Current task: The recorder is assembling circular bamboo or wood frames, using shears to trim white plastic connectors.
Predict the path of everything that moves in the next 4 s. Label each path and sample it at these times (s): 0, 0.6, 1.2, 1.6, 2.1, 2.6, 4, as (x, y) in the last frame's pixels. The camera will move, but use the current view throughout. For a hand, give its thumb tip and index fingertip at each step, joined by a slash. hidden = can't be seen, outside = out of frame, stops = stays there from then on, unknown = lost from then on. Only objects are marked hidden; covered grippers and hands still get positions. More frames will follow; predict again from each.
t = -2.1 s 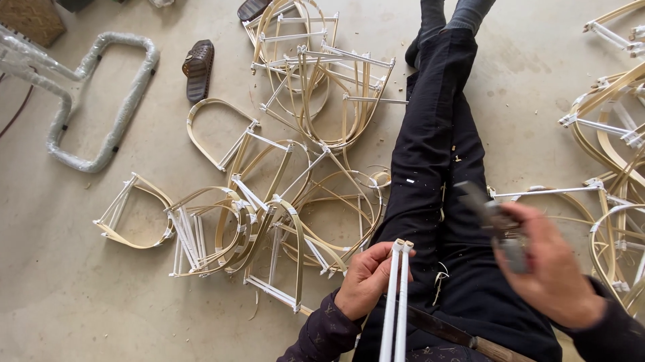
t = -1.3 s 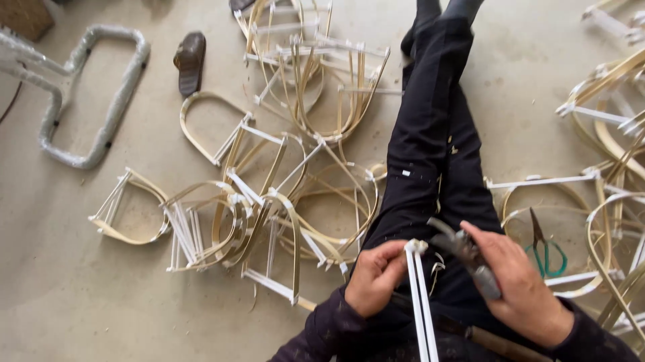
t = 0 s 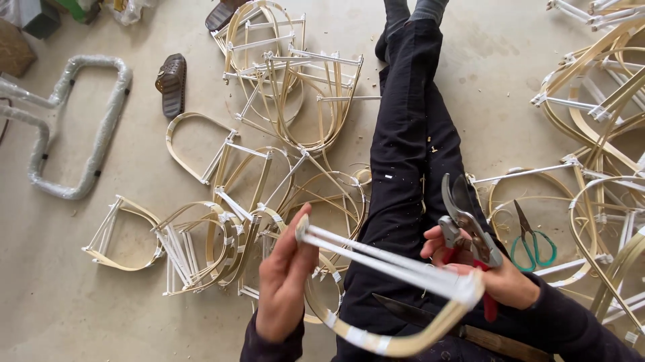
red-handled pruning shears: (467, 239) (427, 244) (462, 267) (442, 221) stops
wooden-handled knife: (460, 331) (460, 331) (460, 331) (460, 331) (448, 315) (437, 301) (452, 343)
U-shaped bamboo frame with white crossbars: (388, 292) (448, 329) (427, 320) (342, 273) (355, 242) (345, 222) (412, 260)
left hand: (310, 246)/(306, 211) (463, 306)/(477, 282) (418, 268)/(432, 252) (302, 214)/(300, 195) (317, 235)/(302, 198) (276, 234)/(261, 206) (394, 278)/(407, 260)
right hand: (449, 269)/(433, 235) (431, 272)/(409, 256) (472, 277)/(455, 230) (432, 264)/(430, 207) (440, 322)/(423, 307) (425, 308)/(432, 307) (419, 308)/(402, 284)

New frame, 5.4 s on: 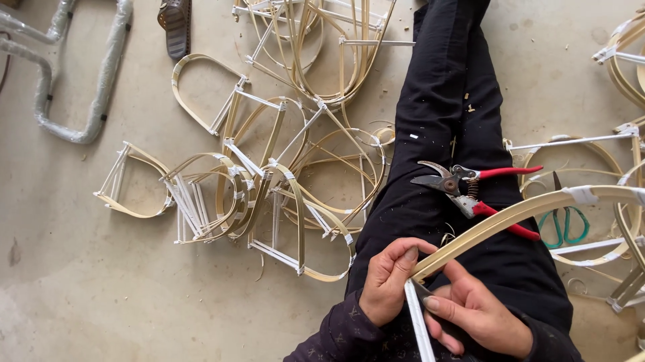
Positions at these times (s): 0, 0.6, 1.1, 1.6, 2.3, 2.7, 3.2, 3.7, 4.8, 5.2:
wooden-handled knife: (448, 322) (444, 324) (444, 321) (449, 318) (445, 318) (445, 318) (445, 317) (450, 308) (445, 324) (455, 317)
U-shaped bamboo frame with white crossbars: (514, 261) (508, 257) (508, 259) (510, 257) (518, 258) (518, 257) (519, 258) (513, 256) (420, 194) (419, 199)
left hand: (415, 250)/(434, 250) (405, 254)/(424, 251) (402, 257)/(420, 256) (402, 257)/(421, 255) (400, 252)/(419, 251) (400, 252)/(419, 251) (402, 252)/(420, 251) (399, 250)/(418, 248) (411, 258)/(439, 243) (416, 263)/(436, 267)
right hand: (429, 304)/(416, 253) (428, 306)/(413, 257) (437, 300)/(413, 266) (442, 289)/(423, 268) (438, 290)/(417, 266) (436, 294)/(413, 264) (438, 288)/(415, 264) (439, 290)/(413, 260) (429, 302)/(420, 244) (448, 289)/(425, 254)

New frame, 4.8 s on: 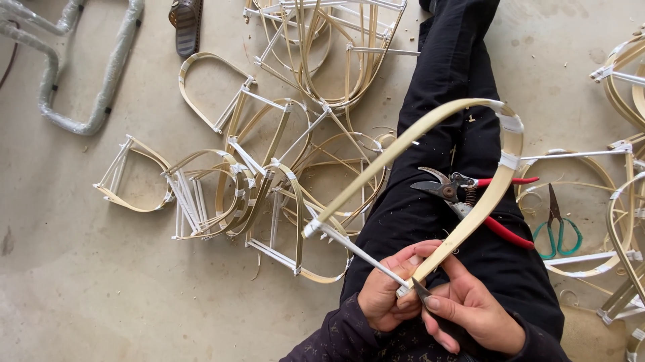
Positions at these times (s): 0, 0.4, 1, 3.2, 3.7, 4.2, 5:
red-handled pruning shears: (471, 198) (471, 198) (471, 198) hidden (543, 187) (500, 189) (496, 219)
wooden-handled knife: (445, 322) (455, 316) (454, 310) hidden (483, 291) stops
U-shaped bamboo frame with white crossbars: (423, 196) (422, 201) (402, 197) hidden hidden hidden hidden
U-shaped bamboo frame with white crossbars: hidden hidden hidden hidden (298, 170) (400, 181) (418, 208)
left hand: (413, 258)/(440, 244) (416, 264)/(437, 268) (402, 259)/(428, 252) unknown
right hand: (429, 302)/(421, 245) (447, 291)/(425, 256) (450, 276)/(441, 220) unknown

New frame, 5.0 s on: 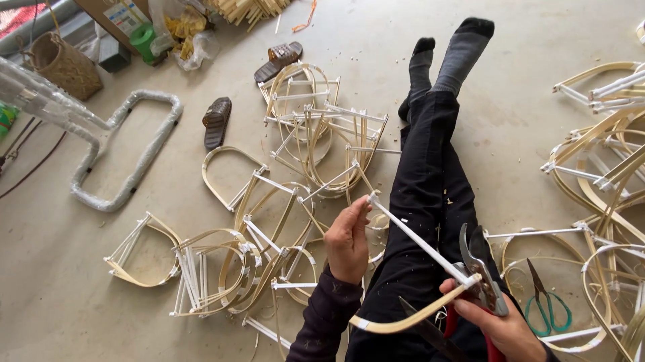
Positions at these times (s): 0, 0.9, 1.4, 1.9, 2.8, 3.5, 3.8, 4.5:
red-handled pruning shears: (482, 287) (466, 302) (482, 295) (468, 322) (464, 325) (463, 326) (460, 320) (456, 287)
U-shaped bamboo frame with white crossbars: (413, 277) (430, 350) (423, 354) (438, 357) (437, 357) outside outside (405, 349)
left hand: (366, 211)/(365, 195) (421, 295)/(433, 290) (417, 297)/(430, 290) (427, 307)/(442, 298) (427, 303)/(440, 297) (430, 318)/(444, 305) (427, 317)/(441, 309) (386, 282)/(396, 271)
right hand: (464, 300)/(455, 277) (479, 306)/(468, 259) (483, 313)/(475, 262) (468, 329)/(462, 297) (465, 328)/(457, 299) (468, 336)/(459, 282) (465, 325)/(456, 295) (451, 286)/(457, 277)

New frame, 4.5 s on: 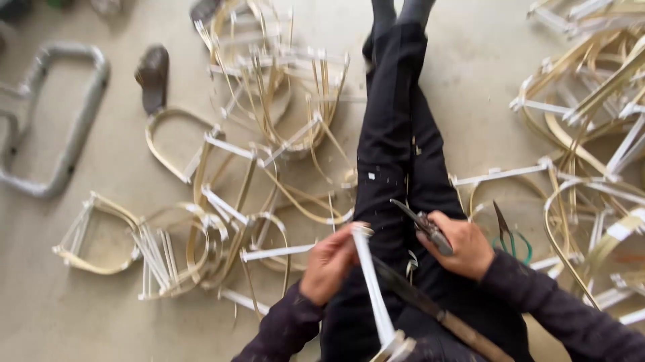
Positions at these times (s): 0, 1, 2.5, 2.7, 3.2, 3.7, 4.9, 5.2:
red-handled pruning shears: (428, 229) (406, 200) (423, 230) (423, 230) (423, 230) (423, 230) (424, 232) (454, 212)
U-shaped bamboo frame with white crossbars: (378, 302) (506, 341) (350, 241) (407, 203) hidden hidden hidden hidden
U-shaped bamboo frame with white crossbars: (312, 173) (312, 173) (312, 173) (312, 173) (311, 168) (349, 176) (311, 295) (358, 308)
left hand: (356, 239)/(365, 225) (489, 302)/(505, 284) (300, 207)/(289, 190) (317, 211)/(292, 186) (344, 149)/(325, 140) (313, 208)/(304, 174) (330, 235)/(332, 209) (360, 249)/(370, 232)
right hand: (423, 231)/(429, 221) (394, 213)/(390, 200) (401, 300)/(389, 265) (473, 248)/(456, 215) (493, 231)/(480, 199) (435, 221)/(429, 185) (429, 252)/(421, 199) (449, 230)/(453, 197)

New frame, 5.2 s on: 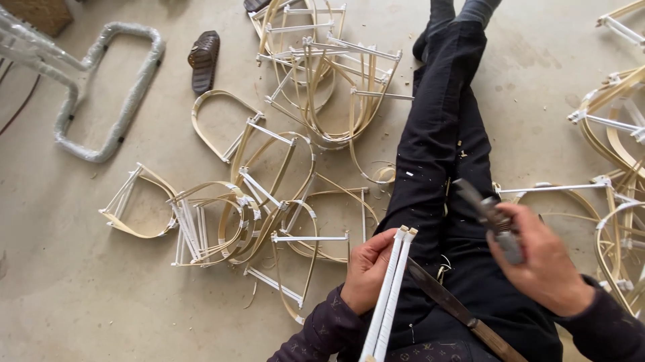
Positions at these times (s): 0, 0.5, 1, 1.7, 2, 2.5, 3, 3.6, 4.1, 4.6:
red-handled pruning shears: (499, 223) (488, 248) (471, 271) (466, 267) (457, 255) (447, 242) (448, 241) (448, 241) (448, 241) (442, 245)
U-shaped bamboo frame with white crossbars: (386, 302) (423, 310) (432, 313) (429, 318) (406, 321) (386, 250) (424, 256) (583, 216) hidden hidden
U-shaped bamboo frame with white crossbars: (310, 269) (310, 269) (310, 269) (310, 269) (310, 269) (310, 269) (310, 269) (310, 269) (291, 270) (366, 271)
left hand: (397, 245)/(408, 230) (413, 259)/(425, 246) (423, 261)/(437, 245) (420, 261)/(433, 249) (407, 262)/(420, 252) (320, 213)/(324, 193) (397, 276)/(392, 220) (327, 232)/(325, 210) (328, 261)/(327, 255) (305, 236)/(305, 213)
right hand: (490, 240)/(500, 208) (476, 263)/(476, 222) (478, 290)/(461, 240) (464, 270)/(459, 251) (454, 262)/(456, 250) (453, 267)/(447, 221) (449, 254)/(438, 236) (531, 236)/(522, 218) (517, 235)/(512, 204) (456, 270)/(457, 210)

